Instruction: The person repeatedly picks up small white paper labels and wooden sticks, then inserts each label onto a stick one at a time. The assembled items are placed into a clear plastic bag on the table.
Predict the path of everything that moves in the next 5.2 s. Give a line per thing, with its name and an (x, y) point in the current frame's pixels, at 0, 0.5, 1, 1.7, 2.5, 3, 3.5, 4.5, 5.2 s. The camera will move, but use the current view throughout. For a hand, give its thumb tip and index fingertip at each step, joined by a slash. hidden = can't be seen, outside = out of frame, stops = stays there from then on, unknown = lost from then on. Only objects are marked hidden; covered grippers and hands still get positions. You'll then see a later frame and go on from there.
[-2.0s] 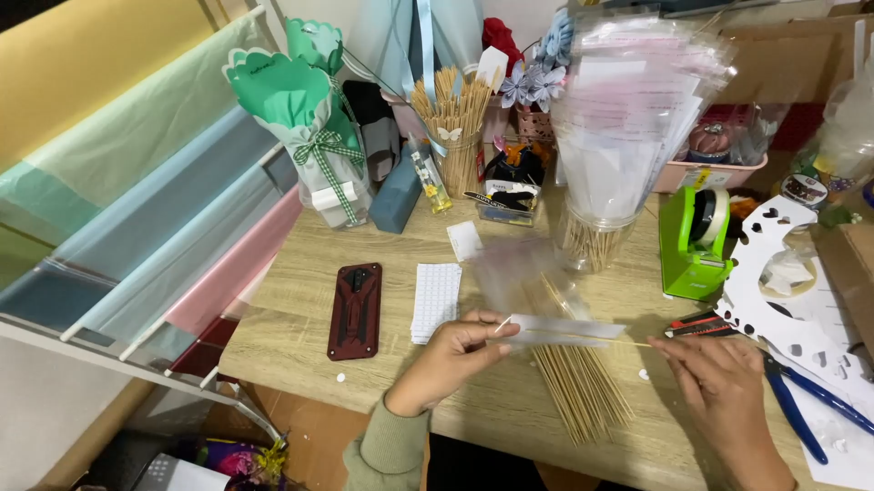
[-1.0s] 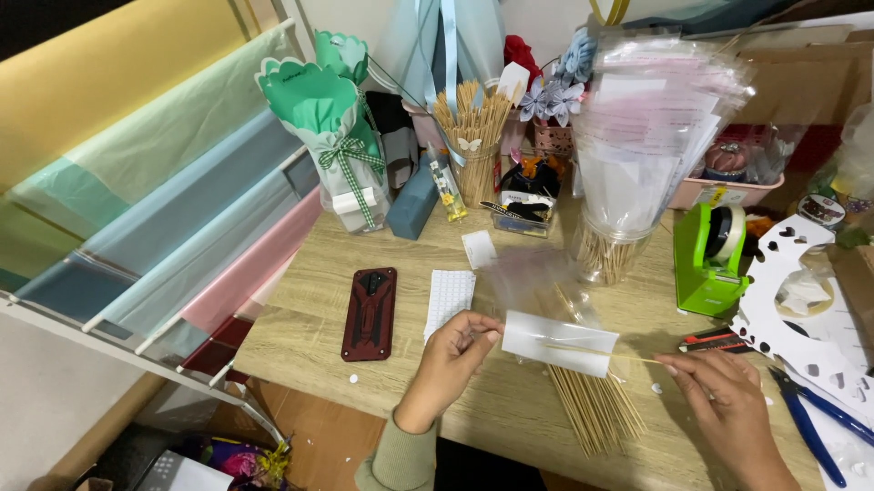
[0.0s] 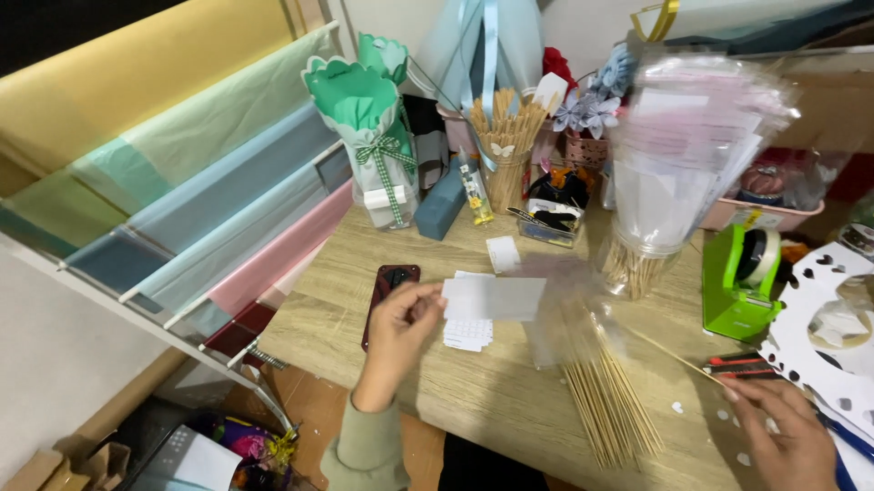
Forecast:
white paper slip: (493, 297) (465, 302) (474, 293) (470, 294) (466, 299) (464, 301) (471, 296) (470, 309) (470, 309)
wooden stick with clear sleeve: (662, 349) (674, 356) (626, 340) hidden hidden hidden hidden hidden hidden
pile of wooden sticks with clear sleeves: (590, 361) (590, 361) (590, 361) (590, 361) (590, 361) (590, 361) (590, 361) (579, 347) (586, 347)
left hand: (441, 306)/(445, 287) (438, 264)/(465, 280) (499, 311)/(457, 267) (471, 309)/(469, 321) (459, 310)/(459, 339) (456, 311)/(459, 337) (489, 315)/(470, 317) (584, 414)/(580, 386) (588, 373)/(585, 336)
right hand: (734, 396)/(727, 380) (708, 406)/(703, 394) (643, 398)/(650, 373) (646, 397)/(646, 381) (648, 401)/(643, 387) (649, 398)/(645, 387) (644, 393)/(641, 382) (603, 406)/(600, 380) (609, 399)/(609, 378)

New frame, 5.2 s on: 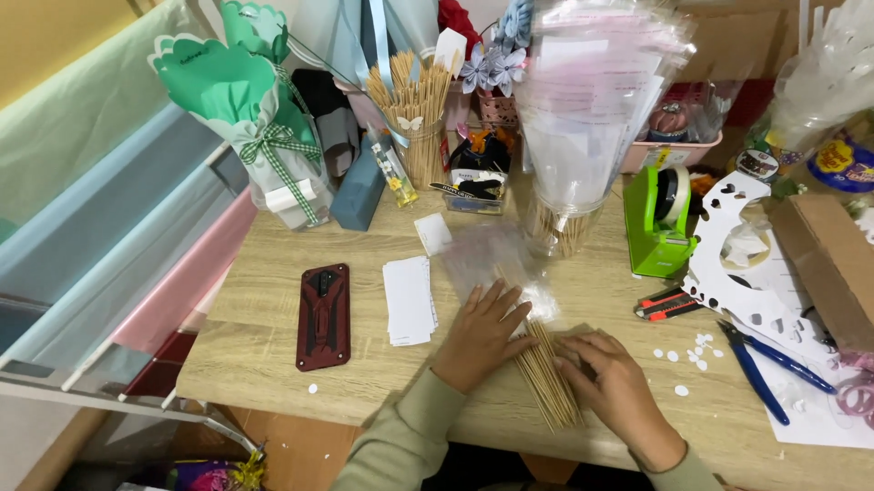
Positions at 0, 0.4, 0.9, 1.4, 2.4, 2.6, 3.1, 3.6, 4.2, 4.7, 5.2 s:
white paper slip: hidden hidden hidden (642, 110) (557, 330) (577, 329) (581, 346) (571, 352) (580, 370) (572, 370) (565, 377)
wooden stick with clear sleeve: hidden hidden hidden (630, 169) (597, 340) (614, 341) (611, 356) (603, 359) (604, 374) (595, 373) (594, 379)
left hand: (536, 341)/(528, 304) (508, 320)/(500, 285) (502, 324)/(498, 303) (494, 321)/(495, 303) (530, 338)/(524, 303) (494, 323)/(500, 315) (508, 341)/(509, 328) (500, 352)/(508, 339) (502, 374)/(509, 370) (504, 375)/(499, 374) (504, 381)/(494, 384)
right hand: (559, 363)/(557, 342) (600, 244)/(608, 225) (580, 176)/(587, 181) (627, 137)/(629, 147) (658, 360)/(640, 336) (676, 363)/(660, 340) (683, 366)/(667, 350) (681, 367)/(661, 353) (675, 356)/(651, 349) (665, 378)/(648, 347) (667, 390)/(641, 358)

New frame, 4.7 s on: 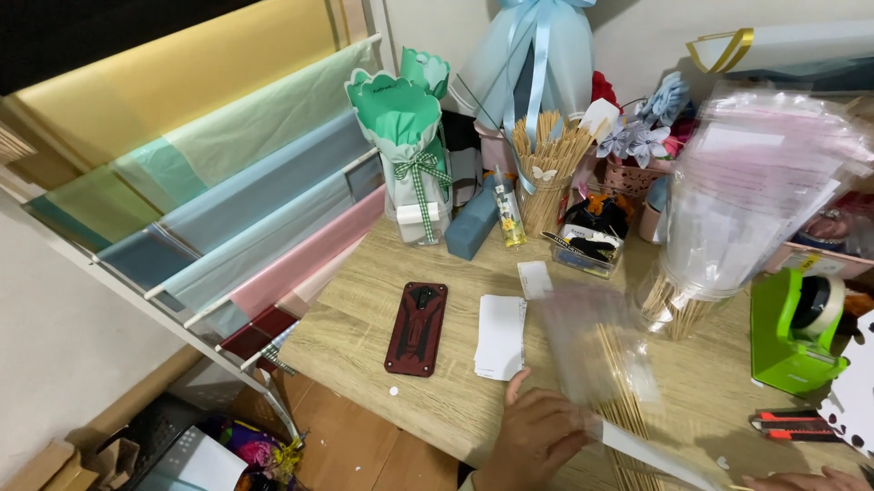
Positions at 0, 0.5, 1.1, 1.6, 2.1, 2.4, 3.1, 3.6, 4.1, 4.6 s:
white paper slip: (655, 457) (648, 461) (640, 444) (541, 363) (499, 325) (508, 333) stops
wooden stick with clear sleeve: (683, 469) (683, 474) (691, 461) (791, 458) (808, 418) (754, 422) (655, 390) (642, 406) hidden hidden
left hand: (595, 432)/(589, 430) (589, 439)/(580, 439) (581, 436)/(574, 438) (491, 358)/(483, 353) (505, 279)/(509, 286) (524, 314)/(499, 284) (623, 372)/(556, 305) (638, 364)/(608, 323) (585, 356)/(550, 319) (574, 358)/(541, 321)
right hand: outside/(744, 464) outside/(737, 472) (775, 480)/(757, 456) outside/(843, 474) outside/(846, 475) (763, 478)/(755, 460) (665, 438)/(659, 421) (654, 453)/(651, 428) (647, 422)/(649, 397) (694, 354)/(697, 335)

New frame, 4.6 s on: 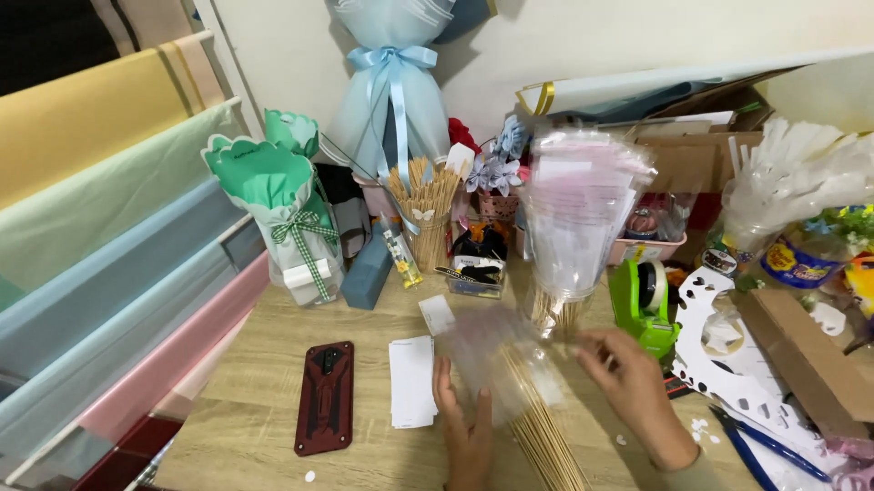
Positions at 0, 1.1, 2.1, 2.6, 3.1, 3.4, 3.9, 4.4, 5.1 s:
white paper slip with printed text: hidden (664, 227) (557, 383) (565, 430) (560, 431) (558, 440) (556, 451) (422, 393) (418, 378)
wooden stick with clear sleeve: hidden (673, 277) (605, 403) (610, 439) (599, 442) (602, 447) (606, 458) (655, 409) (554, 389)
left hand: (482, 388)/(447, 358) (476, 394)/(462, 368) (501, 379)/(501, 354) (495, 425)/(472, 418) (488, 443)/(484, 443) (502, 458)/(508, 435) (510, 469)/(513, 463) (378, 371)/(387, 357) (397, 342)/(400, 331)
right hand: (578, 355)/(577, 337) (666, 254)/(676, 248) (655, 427)/(636, 406) (672, 441)/(651, 425) (670, 444)/(644, 426) (669, 445)/(644, 430) (669, 453)/(647, 436) (698, 431)/(692, 416) (577, 424)/(572, 404)

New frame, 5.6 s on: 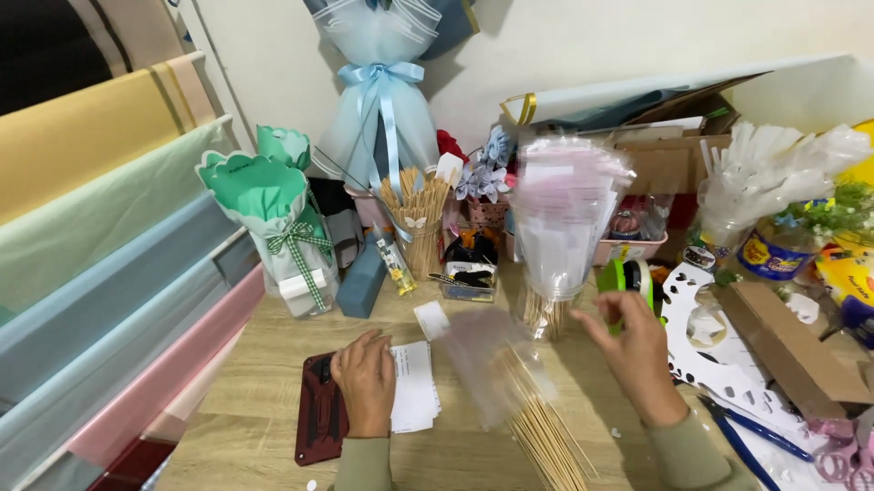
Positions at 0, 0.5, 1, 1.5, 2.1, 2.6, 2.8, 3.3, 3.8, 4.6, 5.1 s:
white paper slip with printed table: hidden hidden (650, 220) (540, 378) (556, 408) (561, 424) (558, 434) (556, 439) (556, 448) (566, 468) (536, 456)
wooden stick with clear sleeve: hidden hidden (642, 252) (569, 378) (596, 417) (597, 433) (597, 438) (590, 443) (587, 451) (594, 467) (618, 452)
left hand: (386, 349)/(391, 343) (379, 347)/(382, 337) (391, 355)/(391, 342) (531, 389)/(548, 406) (481, 399)/(484, 386) (491, 415)/(496, 396) (498, 424)/(506, 410) (502, 441)/(502, 426) (510, 456)/(508, 432) (512, 467)/(512, 464) (483, 454)/(480, 459)
right hand: (577, 318)/(595, 311) (557, 274)/(570, 270) (645, 244)/(657, 267) (589, 432)/(593, 383) (656, 436)/(633, 418) (661, 448)/(640, 426) (666, 449)/(642, 431) (661, 452)/(639, 435) (648, 463)/(626, 451) (641, 473)/(615, 461) (660, 459)/(643, 444)

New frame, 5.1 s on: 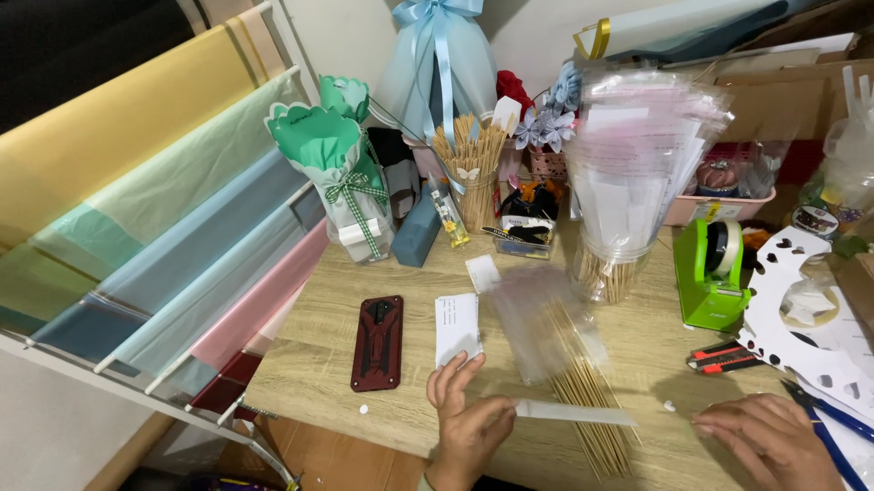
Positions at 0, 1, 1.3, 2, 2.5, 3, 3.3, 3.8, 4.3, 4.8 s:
white paper slip with printed table: (574, 413) (458, 331) stops
wooden stick with clear sleeve: (666, 421) (680, 358) (610, 346) (589, 351) (588, 353) hidden hidden hidden hidden hidden
white paper slip with printed columns: hidden hidden hidden hidden hidden hidden hidden (702, 173) (591, 349) (624, 384)
wooden stick with clear sleeve: hidden hidden hidden hidden hidden hidden hidden (689, 211) (621, 356) (652, 386)
left hand: (517, 404)/(512, 408) (455, 297)/(449, 282) (454, 312)/(444, 295) (444, 313)/(445, 305) (443, 315)/(445, 307) (440, 315)/(442, 307) (437, 315)/(438, 305) (434, 311)/(435, 300) (567, 377)/(569, 340) (537, 373)/(558, 358)
right hand: (715, 436)/(698, 418) (706, 406)/(704, 389) (632, 379)/(628, 366) (597, 371)/(598, 356) (597, 378)/(594, 357) (618, 254)/(647, 238) (606, 225)/(636, 220) (691, 189)/(702, 196) (604, 374)/(592, 359) (721, 408)/(702, 385)

